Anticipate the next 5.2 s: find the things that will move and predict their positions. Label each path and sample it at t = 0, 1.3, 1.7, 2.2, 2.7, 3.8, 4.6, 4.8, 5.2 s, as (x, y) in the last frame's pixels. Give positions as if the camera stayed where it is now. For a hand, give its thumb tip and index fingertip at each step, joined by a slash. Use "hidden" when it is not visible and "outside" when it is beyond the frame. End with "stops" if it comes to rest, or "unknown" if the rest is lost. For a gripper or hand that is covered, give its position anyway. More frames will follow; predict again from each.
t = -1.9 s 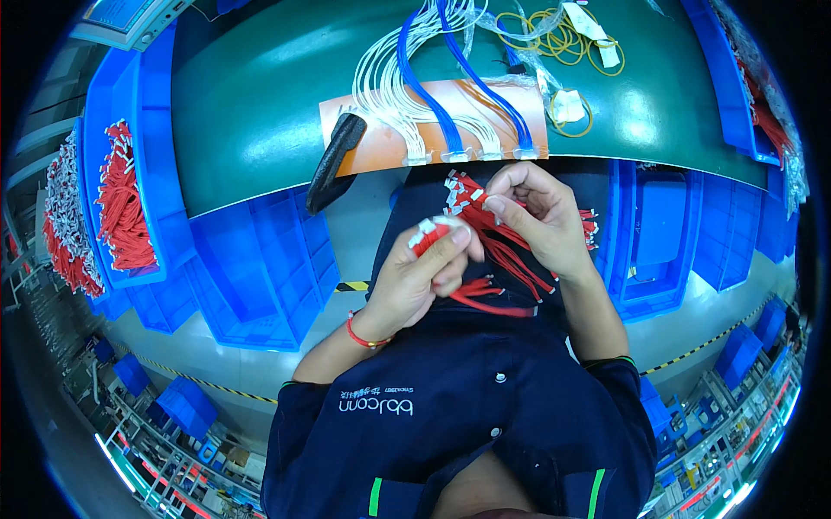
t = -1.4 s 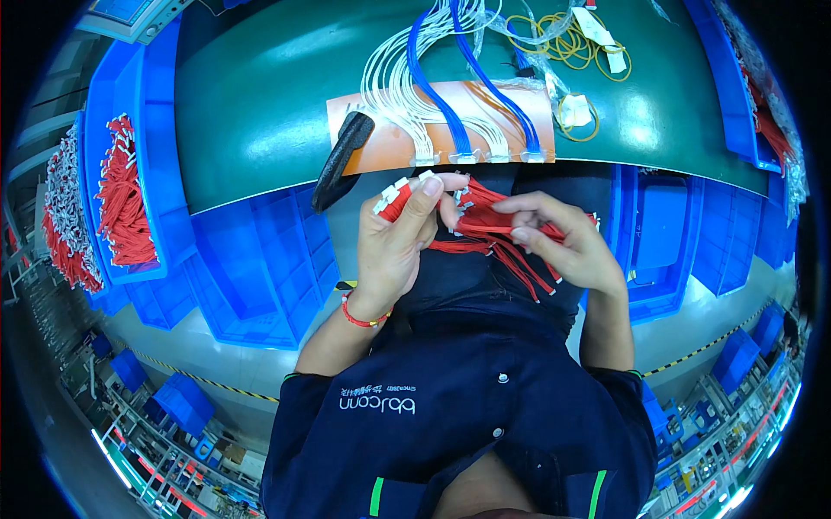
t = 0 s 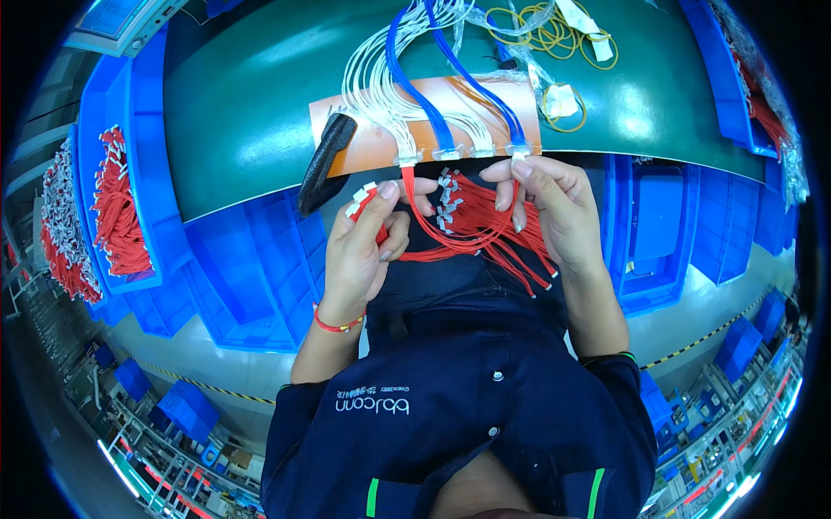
bunch of red cables with white connectors: (383, 234) (403, 218) (420, 243) (403, 228) (394, 215) (384, 232) (401, 218) (402, 215) (438, 261)
red cable with white connectors: (464, 248) (475, 243) (481, 249) hidden hidden hidden hidden hidden hidden
red cable with white connectors: hidden hidden (520, 215) (486, 238) (492, 229) (469, 246) (474, 245) (475, 242) (457, 315)
left hand: (387, 184)/(428, 184) (400, 163)/(448, 185) (425, 202)/(446, 250) (425, 195)/(451, 178) (406, 174)/(440, 186) (389, 184)/(428, 184) (403, 161)/(450, 176) (402, 164)/(448, 194) (455, 232)/(473, 267)
right hand: (523, 162)/(488, 173) (475, 216)/(483, 207) (493, 209)/(495, 205) (465, 235)/(454, 210) (566, 220)/(549, 211) (525, 168)/(501, 170) (481, 212)/(487, 203) (483, 211)/(489, 204) (495, 210)/(495, 204)

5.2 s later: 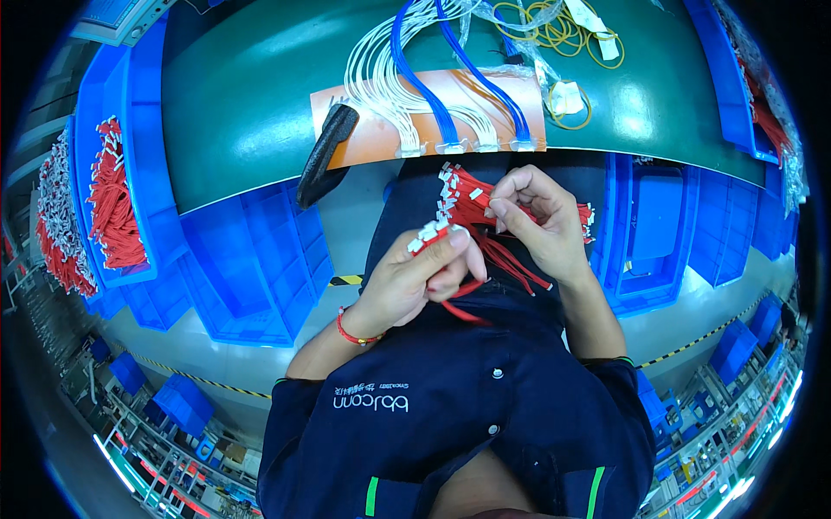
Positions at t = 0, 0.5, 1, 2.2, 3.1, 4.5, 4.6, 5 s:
bunch of red cables with white connectors: (439, 257) (403, 221) (396, 215) (397, 222) (437, 261) (394, 214) (397, 211) (385, 224)
red cable with white connectors: (519, 217) (480, 229) (478, 234) (468, 242) (495, 307) hidden hidden hidden
red cable with white connectors: hidden hidden hidden hidden (516, 224) (466, 251) stops
left hand: (456, 228)/(474, 263) (415, 181)/(451, 185) (402, 165)/(436, 167) (399, 170)/(441, 173) (451, 221)/(474, 252) (402, 164)/(436, 169) (400, 162)/(436, 165) (389, 172)/(425, 168)
right hand: (497, 206)/(497, 200) (509, 234)/(503, 219) (545, 213)/(521, 207) (518, 174)/(494, 173) (502, 197)/(499, 192) (519, 192)/(498, 185) (522, 180)/(502, 174) (527, 161)/(504, 160)

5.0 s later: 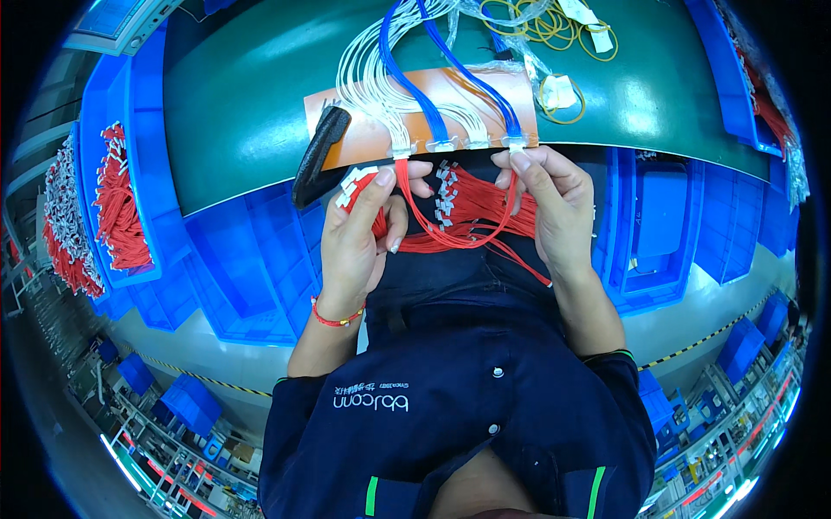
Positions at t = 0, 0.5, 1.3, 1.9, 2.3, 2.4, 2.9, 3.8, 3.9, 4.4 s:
bunch of red cables with white connectors: (380, 223) (377, 235) (393, 214) (420, 281) (400, 253) (414, 250) (406, 229) (390, 213) (390, 214) (379, 214)
red cable with white connectors: (460, 245) (462, 254) (469, 251) (482, 335) hidden hidden hidden hidden hidden hidden
red cable with white connectors: hidden hidden hidden (464, 255) (490, 249) (486, 242) (490, 213) (488, 217) (488, 217) (457, 225)
red cable with white connectors: hidden hidden hidden hidden (497, 259) (500, 260) (547, 215) (595, 204) (612, 226) (546, 176)
left hand: (382, 172)/(419, 167) (376, 184)/(417, 182) (393, 159)/(433, 192) (418, 253)/(423, 306) (429, 230)/(444, 210) (445, 226)/(459, 200) (428, 191)/(453, 173) (397, 166)/(433, 182) (396, 165)/(431, 180) (385, 167)/(425, 162)
right hand: (521, 157)/(498, 157) (527, 154)/(501, 154) (464, 261)/(462, 240) (462, 258)/(466, 243) (481, 237)/(484, 231) (482, 228)/(478, 225) (509, 227)/(510, 222) (566, 218)/(556, 212) (574, 222)/(560, 214) (522, 161)/(502, 159)

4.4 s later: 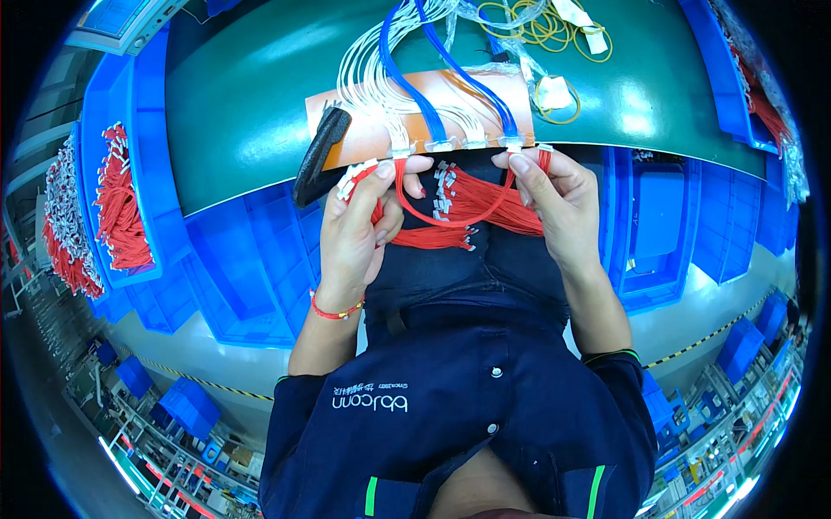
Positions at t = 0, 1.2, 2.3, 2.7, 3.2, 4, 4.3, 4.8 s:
bunch of red cables with white connectors: (378, 214) (393, 210) (446, 242) (415, 227) (394, 214) (388, 211) (385, 217) (390, 224)
red cable with white connectors: (541, 175) (542, 210) (489, 230) (478, 216) (476, 236) (455, 237) (457, 245) (462, 250)
left hand: (384, 168)/(423, 163) (394, 159)/(442, 169) (469, 215)/(484, 189) (418, 187)/(455, 194) (398, 169)/(432, 181) (392, 162)/(428, 167) (391, 168)/(430, 167) (391, 172)/(433, 174)
right hand: (518, 161)/(498, 160) (541, 181)/(510, 165) (492, 219)/(505, 215) (500, 231)/(500, 217) (546, 222)/(528, 215) (521, 160)/(495, 153) (521, 155)/(492, 156) (522, 164)/(497, 167)

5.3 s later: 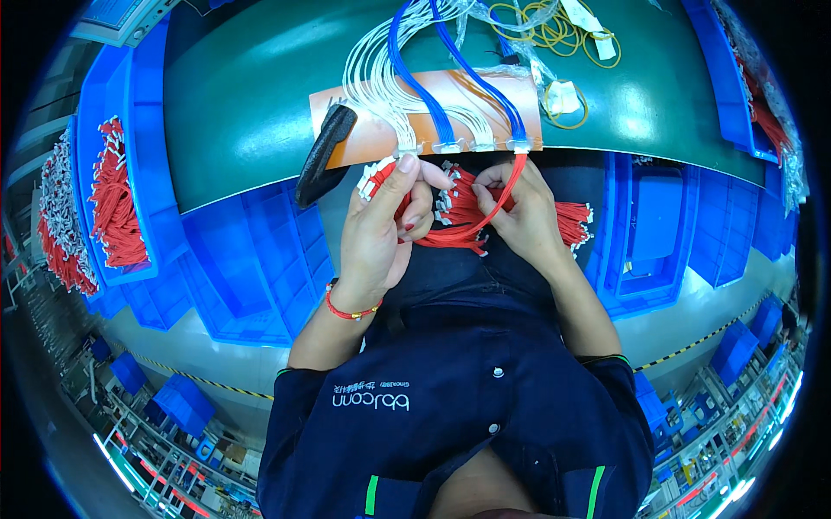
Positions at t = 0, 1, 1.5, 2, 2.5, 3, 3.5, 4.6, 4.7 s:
bunch of red cables with white connectors: (400, 210) (397, 220) (393, 212) (386, 231) (393, 220) (397, 207) (417, 240) (392, 214) (392, 215)
red cable with white connectors: hidden (480, 222) (466, 228) (461, 238) (464, 235) (477, 230) hidden hidden hidden
red cable with white connectors: hidden hidden hidden hidden hidden hidden (500, 206) (461, 232) (462, 232)
left hand: (401, 156)/(444, 185) (406, 172)/(439, 183) (402, 167)/(434, 174) (393, 181)/(432, 177) (394, 168)/(435, 170) (403, 161)/(442, 188) (446, 210)/(464, 201) (402, 168)/(428, 172) (402, 167)/(427, 171)
right hand: (481, 193)/(487, 184) (523, 228)/(518, 218) (526, 192)/(508, 186) (523, 161)/(499, 161) (529, 164)/(500, 165) (484, 179)/(485, 170) (487, 198)/(485, 193) (510, 198)/(488, 190) (511, 193)/(489, 186)

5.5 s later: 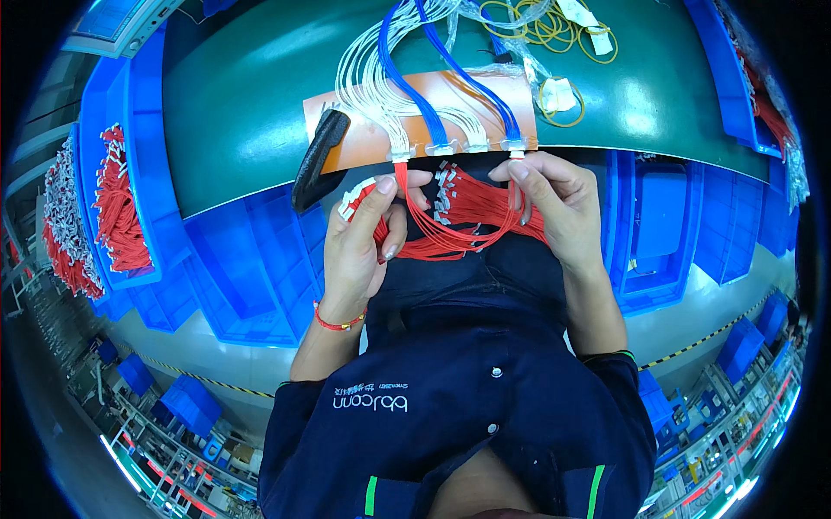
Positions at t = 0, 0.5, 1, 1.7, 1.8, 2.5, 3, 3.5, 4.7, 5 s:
bunch of red cables with white connectors: (380, 231) (379, 231) (385, 229) (397, 211) (400, 218) (405, 229) (387, 214) (381, 216) (396, 211) (427, 246)
red cable with white connectors: (461, 243) (463, 244) (461, 254) (473, 227) (475, 230) hidden hidden hidden hidden hidden
red cable with white connectors: hidden hidden hidden hidden hidden (478, 218) (485, 228) (458, 241) (474, 227) (480, 231)
left hand: (384, 179)/(421, 176) (381, 182)/(419, 180) (383, 178)/(424, 177) (402, 161)/(442, 188) (414, 179)/(447, 215) (417, 187)/(447, 182) (399, 169)/(426, 172) (392, 167)/(426, 164) (397, 160)/(439, 185) (434, 205)/(455, 251)
right hand: (518, 165)/(496, 175) (519, 164)/(498, 177) (526, 158)/(495, 160) (483, 182)/(484, 172) (488, 181)/(486, 174) (478, 223)/(475, 205) (564, 228)/(545, 218) (515, 168)/(496, 171) (480, 189)/(481, 180) (496, 191)/(498, 185)

